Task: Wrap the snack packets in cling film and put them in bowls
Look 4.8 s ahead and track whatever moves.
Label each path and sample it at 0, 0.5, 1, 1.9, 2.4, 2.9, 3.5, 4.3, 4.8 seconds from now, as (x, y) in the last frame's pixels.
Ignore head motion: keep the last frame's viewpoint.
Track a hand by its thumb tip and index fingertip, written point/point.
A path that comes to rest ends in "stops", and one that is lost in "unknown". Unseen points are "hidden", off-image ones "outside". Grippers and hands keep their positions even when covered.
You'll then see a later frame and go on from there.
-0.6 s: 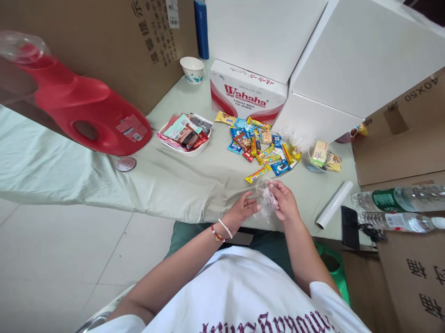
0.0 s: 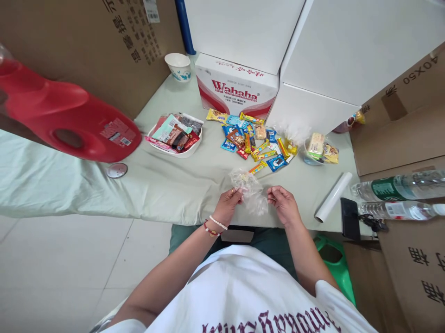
sheet of cling film: (250, 191) (239, 194) (249, 202) (245, 197) (252, 197) (257, 195) (245, 204) stops
red and brown snack packets: (240, 149) (240, 149) (240, 149) (240, 149) (240, 149) (240, 149) (240, 149) (248, 153) (235, 140)
left hand: (244, 189)/(245, 194) (240, 186)/(237, 190) (243, 186)/(242, 196) (230, 181)/(234, 187) (227, 174)/(226, 179) (235, 194)/(238, 180) (232, 208)/(234, 189) stops
right hand: (272, 188)/(269, 192) (258, 195)/(258, 199) (253, 192)/(255, 196) (268, 186)/(270, 189) (280, 183)/(279, 187) (274, 198)/(278, 188) (244, 146)/(251, 138) (250, 156)/(247, 150) (238, 146)/(240, 138)

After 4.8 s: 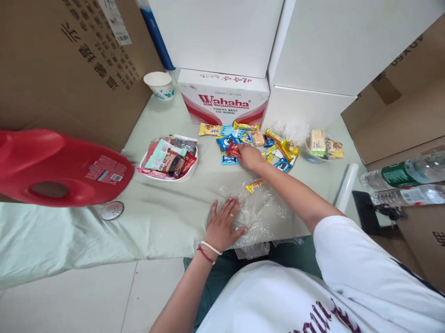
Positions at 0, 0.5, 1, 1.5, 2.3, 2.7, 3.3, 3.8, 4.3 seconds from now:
sheet of cling film: (259, 217) (259, 217) (259, 217) (259, 217) (249, 206) (253, 206) (252, 206) (259, 209) (256, 211)
red and brown snack packets: (234, 151) (256, 213) (263, 208) (253, 212) (253, 212) (251, 209) (249, 209) (254, 210) (254, 213)
left hand: (244, 226)/(243, 202) (240, 227)/(240, 204) (235, 224)/(235, 208) (224, 247)/(241, 222) (204, 219)/(204, 214) (243, 218)/(247, 206) (234, 223)/(236, 204) (241, 210)/(246, 206) (242, 203)/(230, 185)
right hand: (239, 158)/(239, 149) (265, 217)/(254, 204) (265, 218)/(264, 206) (270, 234)/(266, 207) (274, 188)/(269, 181) (245, 187)/(244, 187) (248, 185)/(248, 180) (246, 188)/(245, 188) (249, 200)/(244, 201)

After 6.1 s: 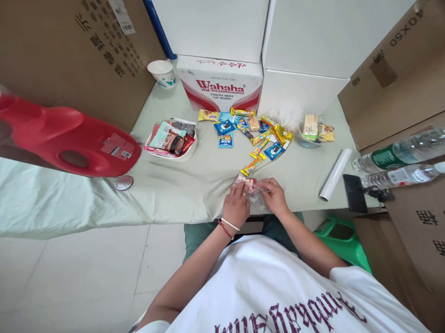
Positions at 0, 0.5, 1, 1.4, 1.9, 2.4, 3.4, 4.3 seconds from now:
left hand: (245, 199)/(249, 184) (252, 194)/(250, 185) (253, 188)/(252, 190) (251, 193)/(255, 189) (259, 197)/(254, 187) (262, 194)/(253, 186) (258, 195)/(258, 190) (249, 190)/(251, 185)
right hand: (258, 188)/(256, 182) (270, 196)/(264, 194) (258, 196)/(261, 189) (269, 189)/(266, 185) (275, 194)/(271, 191) (270, 191)/(268, 187) (265, 193)/(265, 193) (256, 183)/(251, 183)

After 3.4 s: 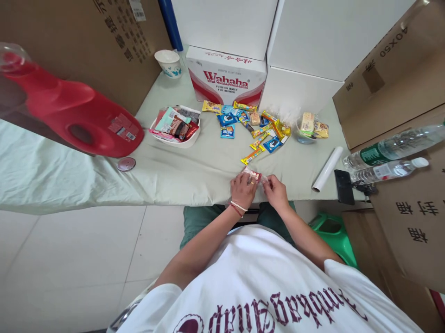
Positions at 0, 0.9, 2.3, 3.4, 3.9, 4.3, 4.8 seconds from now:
sheet of cling film: (255, 178) (250, 175) (316, 120) hidden hidden (318, 117) (318, 117)
red and brown snack packets: (253, 176) (249, 175) (316, 120) (312, 122) (312, 123) (318, 117) (318, 117)
left hand: (256, 183)/(255, 179) (247, 178)/(249, 173) (223, 188)/(228, 184) unknown
right hand: (262, 181)/(262, 182) (255, 170)/(249, 171) (311, 120)/(319, 116) (310, 126)/(310, 124) (311, 123)/(311, 121) (301, 141)/(299, 138) (303, 130)/(299, 127)

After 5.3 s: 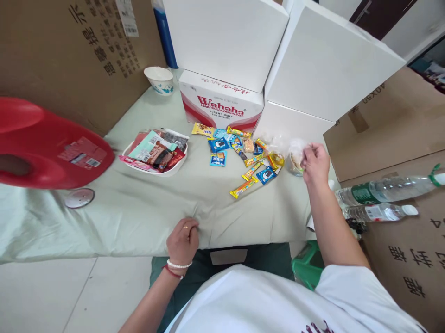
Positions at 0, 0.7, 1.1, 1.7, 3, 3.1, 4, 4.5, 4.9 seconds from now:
sheet of cling film: (275, 178) (243, 215) (244, 207) (243, 206) (253, 211) (247, 213) (250, 217) (243, 216) (244, 221)
left hand: (195, 225)/(199, 225) (234, 204)/(236, 209) (243, 209)/(244, 207) (202, 196)/(199, 194) (233, 214)/(242, 216) (218, 220)/(227, 224) (220, 230)/(217, 207) (212, 210)/(207, 209) (226, 209)/(227, 200)

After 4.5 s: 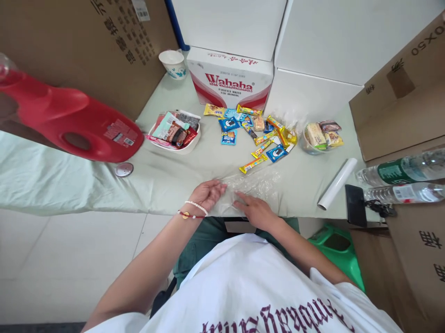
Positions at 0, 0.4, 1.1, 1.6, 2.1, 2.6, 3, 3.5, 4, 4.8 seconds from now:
sheet of cling film: (252, 191) (253, 196) (253, 196) (253, 196) (253, 196) (253, 196) (253, 196) (253, 196) (248, 193) (241, 180)
yellow snack packet: (291, 137) (291, 137) (291, 137) (286, 135) (303, 147) (250, 189) (259, 183) (244, 186) stops
left hand: (221, 182)/(217, 181) (234, 183)/(236, 175) (230, 187)/(230, 172) (230, 187)/(229, 172) (231, 187)/(228, 171) (230, 185)/(229, 171) (230, 185)/(229, 170) (229, 185)/(228, 170) (219, 184)/(221, 173) (194, 170)/(193, 168)
right hand: (247, 211)/(233, 204) (248, 216)/(237, 210) (294, 142)/(292, 135) (294, 141)/(293, 137) (307, 149)/(311, 152) (258, 189)/(260, 184) (262, 191)/(259, 179) (249, 194)/(246, 181) (264, 218)/(259, 211) (276, 180)/(276, 178)

